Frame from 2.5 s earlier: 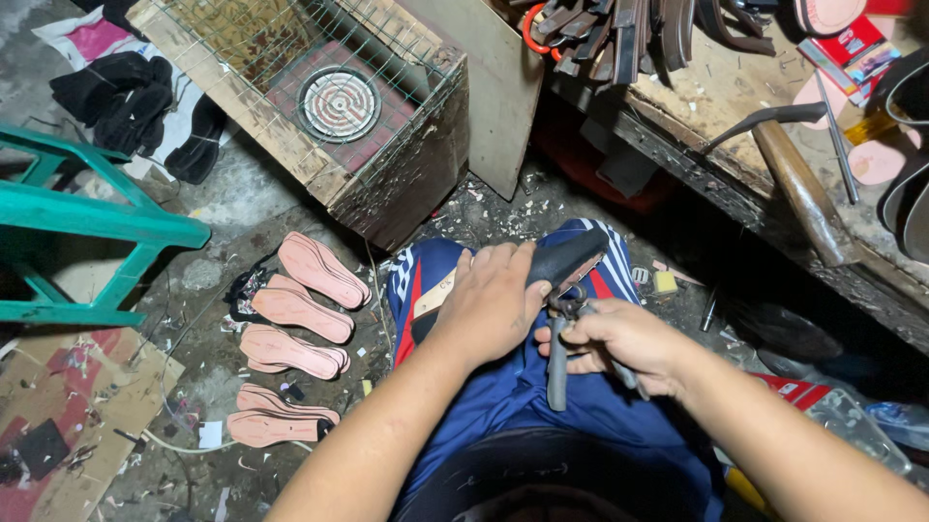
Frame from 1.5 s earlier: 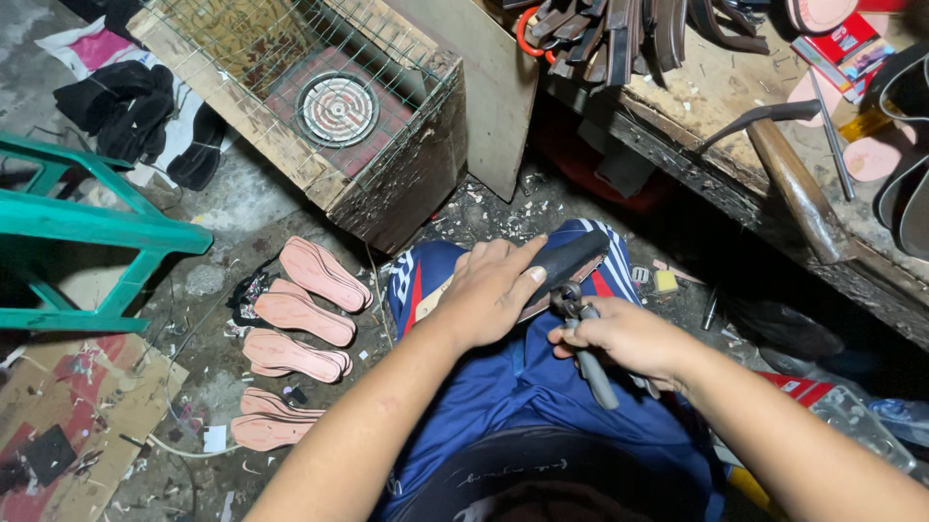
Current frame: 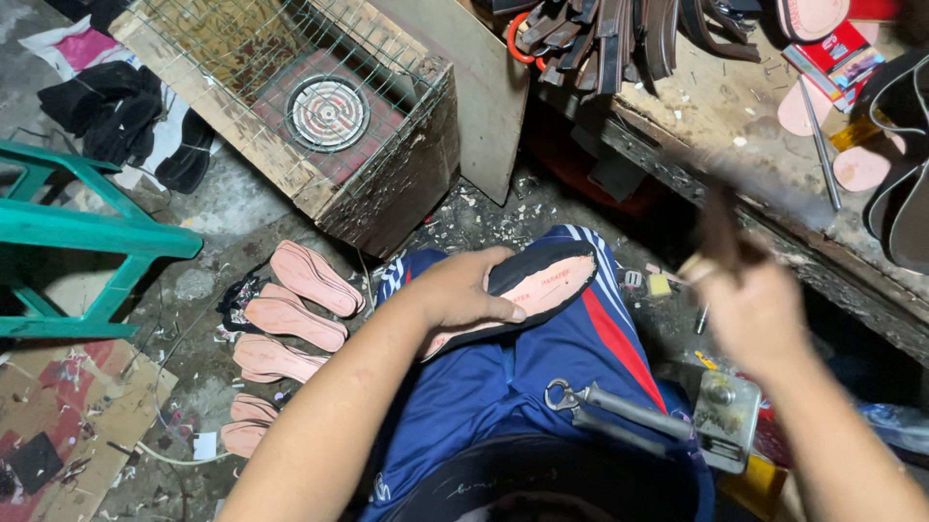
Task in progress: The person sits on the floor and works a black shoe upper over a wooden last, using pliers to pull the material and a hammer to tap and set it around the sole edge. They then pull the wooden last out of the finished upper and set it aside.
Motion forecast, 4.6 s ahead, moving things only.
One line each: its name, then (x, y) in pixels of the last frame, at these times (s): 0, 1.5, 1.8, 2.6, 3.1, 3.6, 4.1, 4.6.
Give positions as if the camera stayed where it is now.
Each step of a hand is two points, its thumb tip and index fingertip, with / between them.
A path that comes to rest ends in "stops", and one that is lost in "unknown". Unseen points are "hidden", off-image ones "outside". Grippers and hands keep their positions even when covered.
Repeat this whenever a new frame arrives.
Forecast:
black shoe upper on wooden last: (520, 296) (503, 284) (499, 286) (510, 305) (496, 291) (498, 293) (436, 351) (431, 348)
metal pliers with gray handles: (607, 410) (607, 410) (607, 410) (607, 410) (607, 410) (607, 410) (647, 417) (673, 421)
hammer with wooden handle: (723, 232) (534, 297) (525, 301) (531, 313) (750, 172) (637, 164) stops
left hand: (516, 320)/(521, 265) (470, 304)/(467, 262) (465, 307)/(464, 274) (469, 346)/(463, 281) (422, 324)/(414, 286) (400, 292)/(400, 266) (398, 327)/(440, 311) (375, 314)/(451, 300)
right hand: (701, 278)/(712, 268) (555, 337)/(574, 316) (560, 327)/(576, 298) (608, 337)/(605, 279) (772, 225)/(791, 173) (604, 277)/(592, 249) (511, 447)/(483, 384) (665, 444)/(665, 396)

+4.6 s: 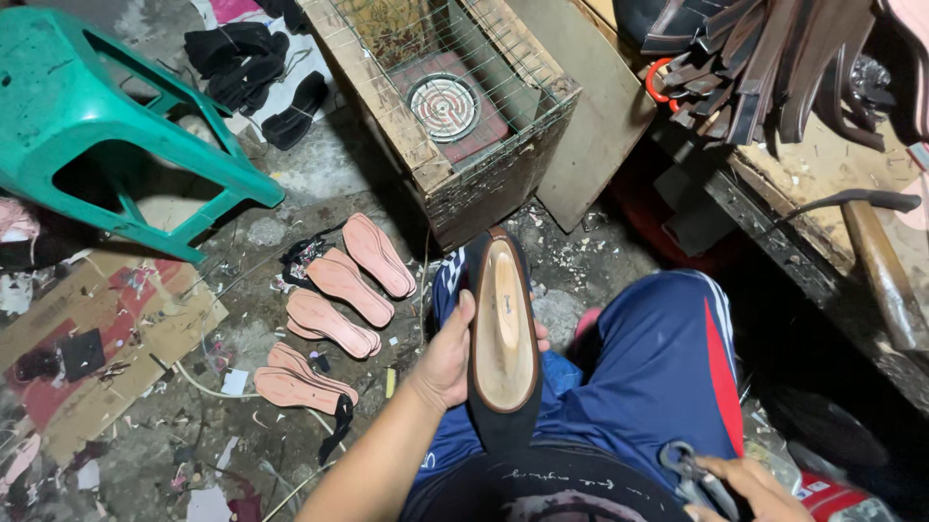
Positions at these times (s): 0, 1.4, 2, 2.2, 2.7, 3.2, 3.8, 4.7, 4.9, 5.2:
black shoe upper on wooden last: (502, 336) (487, 343) (459, 342) (455, 324) (460, 328) (473, 340) (471, 349) (491, 355) (489, 357) (497, 344)
metal pliers with gray handles: (703, 481) (533, 336) (527, 355) (503, 367) (515, 367) (536, 370) (529, 365) (561, 336) (555, 336) (558, 315)
left hand: (462, 290)/(529, 298) (439, 272)/(478, 263) (414, 234)/(444, 259) (434, 244)/(456, 263) (448, 252)/(466, 265) (467, 261)/(481, 283) (455, 257)/(474, 270) (466, 262)/(491, 270) (466, 259)/(493, 272) (470, 257)/(496, 248)
right hand: (689, 503)/(698, 455) (509, 354)/(500, 325) (538, 390)/(503, 361) (537, 385)/(477, 362) (552, 356)/(475, 366) (527, 369)/(497, 366) (510, 355)/(487, 352) (555, 377)/(547, 355) (551, 379)/(548, 360) (549, 357)/(554, 340)

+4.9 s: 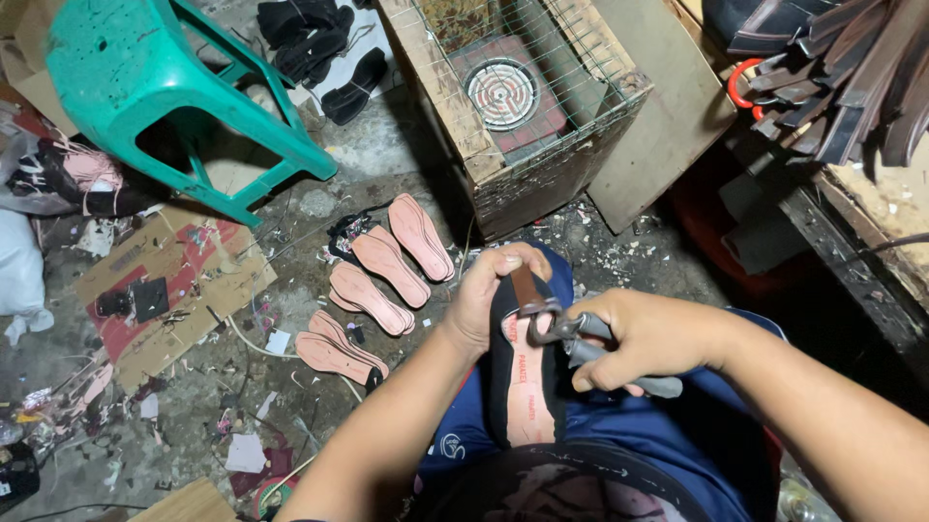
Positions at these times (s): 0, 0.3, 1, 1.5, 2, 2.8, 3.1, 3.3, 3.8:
black shoe upper on wooden last: (521, 357) (531, 345) (522, 341) (518, 342) (529, 342) (536, 340) (556, 344) (517, 292) (387, 204)
metal pliers with gray handles: (592, 348) (598, 327) (864, 263) (863, 248) (580, 236) (613, 250) (683, 281) (749, 309) (768, 349)
left hand: (509, 256)/(535, 272) (513, 254)/(541, 248) (522, 265)/(528, 242) (511, 254)/(519, 241) (527, 257)/(531, 239) (506, 291)/(512, 259) (525, 371)/(570, 343) (530, 335)/(514, 281) (421, 241)/(357, 220)
right hand: (582, 390)/(582, 370) (583, 366)/(591, 349) (863, 220)/(848, 237) (875, 212)/(855, 203) (543, 261)/(553, 234) (574, 262)/(589, 236) (636, 296)/(644, 274) (721, 316)/(750, 289) (748, 354)/(779, 351)

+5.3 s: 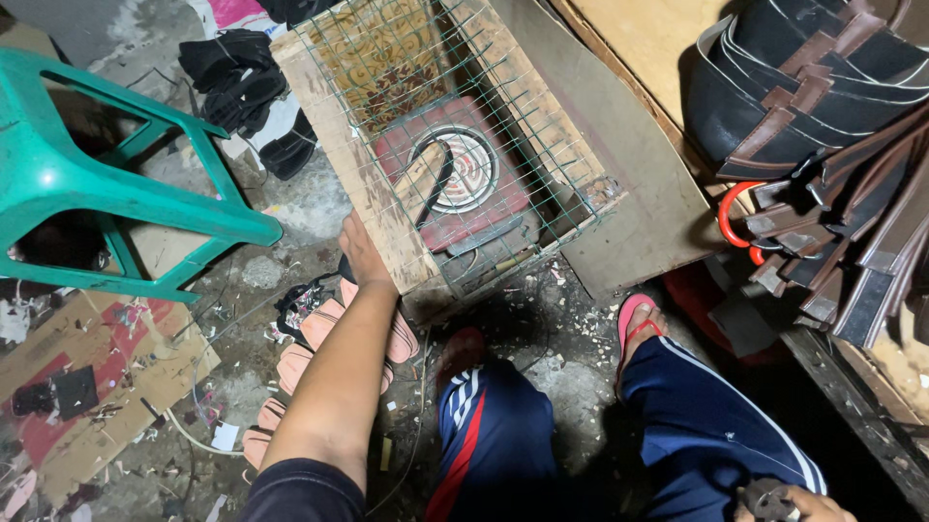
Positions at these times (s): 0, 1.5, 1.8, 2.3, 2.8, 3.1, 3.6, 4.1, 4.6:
black shoe upper on wooden last: (420, 183) (369, 390) (475, 457) (495, 502) (485, 512) (490, 482) (491, 495) (470, 493) (453, 485)
metal pliers with gray handles: (769, 503) outside outside outside outside outside outside outside outside
left hand: (402, 219)/(383, 196) (339, 405)/(383, 384) (421, 486)/(505, 446) (459, 381)/(533, 380) (432, 382)/(479, 374) (462, 338)/(495, 364) (477, 345)/(493, 375) (443, 431)/(447, 350) (399, 344)/(425, 358)
right hand: (740, 484)/(774, 474) (713, 517)/(746, 477) outside/(653, 489) outside (925, 487)/outside outside/(674, 491) (636, 514)/(650, 482) (895, 469)/outside outside/(736, 510)

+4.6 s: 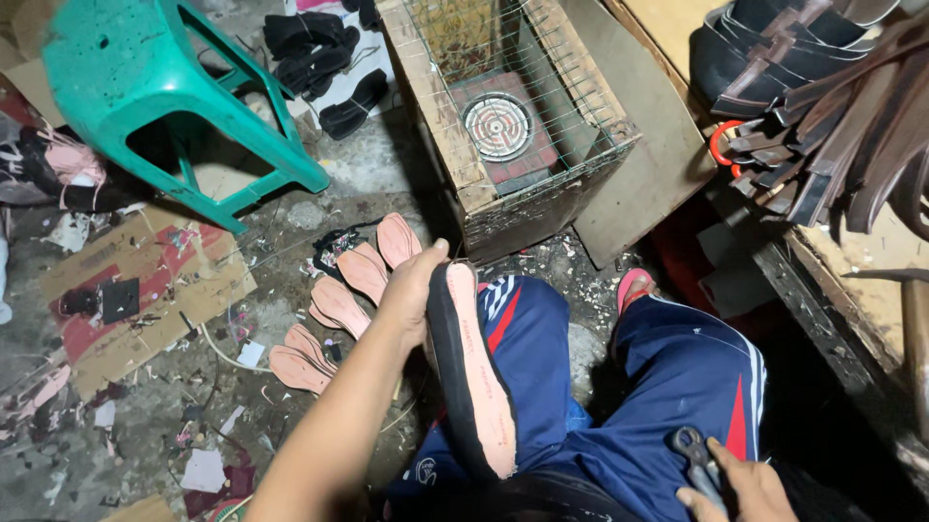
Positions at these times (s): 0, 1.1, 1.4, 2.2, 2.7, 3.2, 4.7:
black shoe upper on wooden last: (470, 370) (573, 327) (553, 310) (534, 288) (506, 315) (496, 328) (505, 329)
metal pliers with gray handles: (703, 471) (629, 372) (607, 349) (576, 355) (543, 376) (520, 404) (532, 363)
left hand: (441, 244)/(459, 263) (580, 251)/(579, 267) (588, 340)/(521, 257) (547, 323)/(537, 233) (507, 331)/(519, 268) (478, 303)/(505, 274) (496, 342)/(509, 314)
right hand: (682, 491)/(709, 445) (608, 382)/(611, 359) (589, 356)/(592, 338) (564, 381)/(590, 358) (542, 395)/(564, 365) (515, 413)/(489, 366) (537, 382)/(546, 334)

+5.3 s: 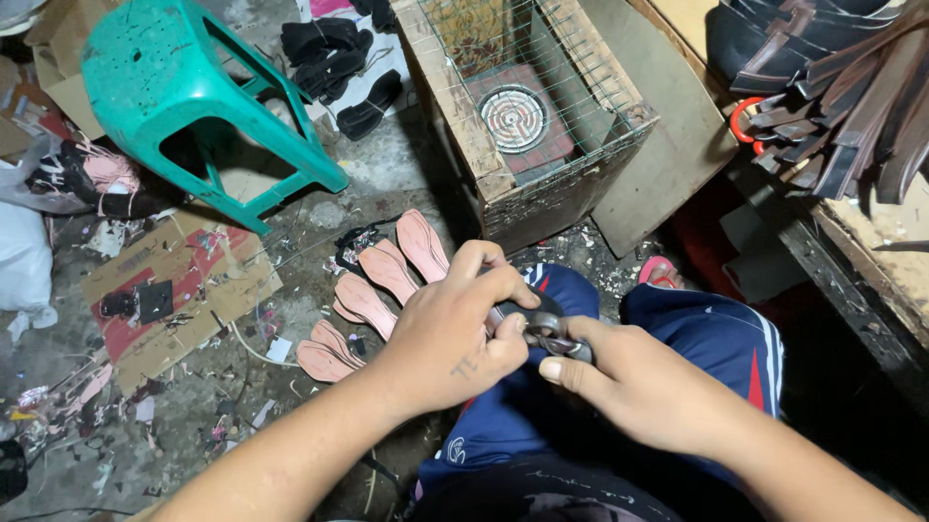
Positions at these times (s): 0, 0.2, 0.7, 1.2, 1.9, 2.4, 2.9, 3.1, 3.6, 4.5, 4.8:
black shoe upper on wooden last: (528, 312) (534, 314) (524, 306) (519, 304) (515, 305) (532, 304) (609, 322) (612, 322) (612, 325) (643, 365) (633, 351)
metal pliers with gray handles: (562, 342) (550, 347) (534, 336) (528, 339) (519, 338) (531, 345) (558, 359) (565, 366) (562, 365) (674, 478) (674, 478)
hammer with wooden handle: (907, 246) (907, 246) (907, 246) (907, 246) (907, 246) (907, 246) (907, 246) (907, 246) (907, 246) outside outside
left hand: (514, 328)/(523, 302) (523, 328)/(525, 303) (506, 323)/(507, 296) (496, 316)/(493, 287) (491, 314)/(486, 285) (499, 333)/(496, 305) (544, 345)/(553, 309) (545, 348)/(551, 306) (554, 346)/(552, 308) (577, 340)/(573, 323) (570, 344)/(567, 298)
right hand: (540, 377)/(560, 366) (540, 357)/(568, 342) (525, 363)/(547, 343) (509, 363)/(515, 353) (501, 361)/(491, 347) (532, 374)/(542, 348) (569, 393)/(574, 368) (572, 397)/(579, 372) (570, 392)/(582, 381) (897, 357)/outside (926, 357)/outside

